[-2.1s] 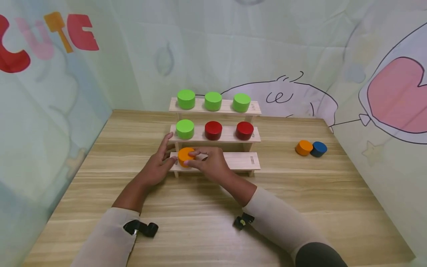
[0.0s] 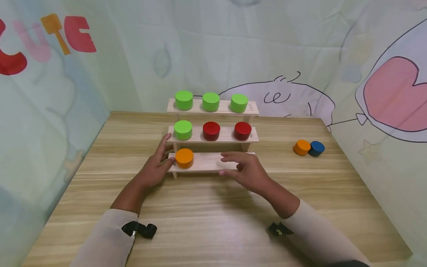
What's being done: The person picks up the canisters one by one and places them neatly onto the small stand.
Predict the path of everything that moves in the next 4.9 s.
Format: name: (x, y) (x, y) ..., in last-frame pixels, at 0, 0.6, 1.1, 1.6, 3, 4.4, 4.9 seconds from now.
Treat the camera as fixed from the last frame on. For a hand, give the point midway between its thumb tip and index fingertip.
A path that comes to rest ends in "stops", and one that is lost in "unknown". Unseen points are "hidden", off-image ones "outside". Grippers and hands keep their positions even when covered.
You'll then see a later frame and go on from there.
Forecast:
right hand: (212, 167) (244, 159) (274, 141) (286, 136) (289, 146) (290, 146) (290, 142)

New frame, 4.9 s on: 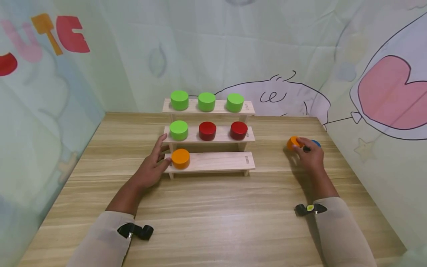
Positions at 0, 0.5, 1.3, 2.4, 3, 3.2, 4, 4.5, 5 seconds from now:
orange round canister: (295, 144) (292, 139) (277, 139) (237, 152) (219, 155) (214, 156) (209, 157) stops
right hand: (287, 141) (284, 137) (268, 138) (228, 152) (210, 154) (205, 156) (200, 159) (199, 160) (204, 160)

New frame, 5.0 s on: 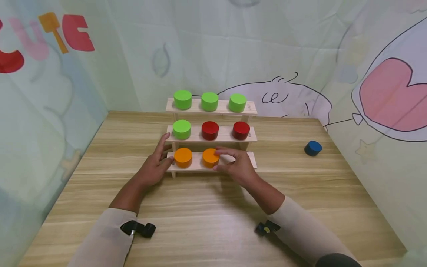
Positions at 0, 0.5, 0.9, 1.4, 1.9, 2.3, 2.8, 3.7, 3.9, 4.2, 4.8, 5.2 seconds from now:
blue round canister: (313, 148) (313, 148) (313, 148) (313, 148) (313, 148) (313, 148) (313, 148) (313, 148) (313, 147) (312, 148) (310, 142) (306, 134)
right hand: (206, 160) (216, 161) (227, 159) (240, 154) (261, 138) (271, 132) (283, 133) (300, 143) (300, 144) (302, 144) (300, 136) (296, 129)

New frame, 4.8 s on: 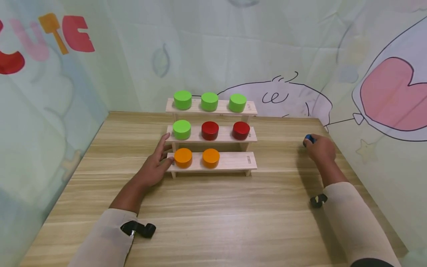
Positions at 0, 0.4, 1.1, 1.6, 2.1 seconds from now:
blue round canister: (310, 142) (306, 134) (288, 128) (272, 131) (252, 143)
right hand: (300, 136) (296, 129) (278, 124) (262, 128) (241, 142)

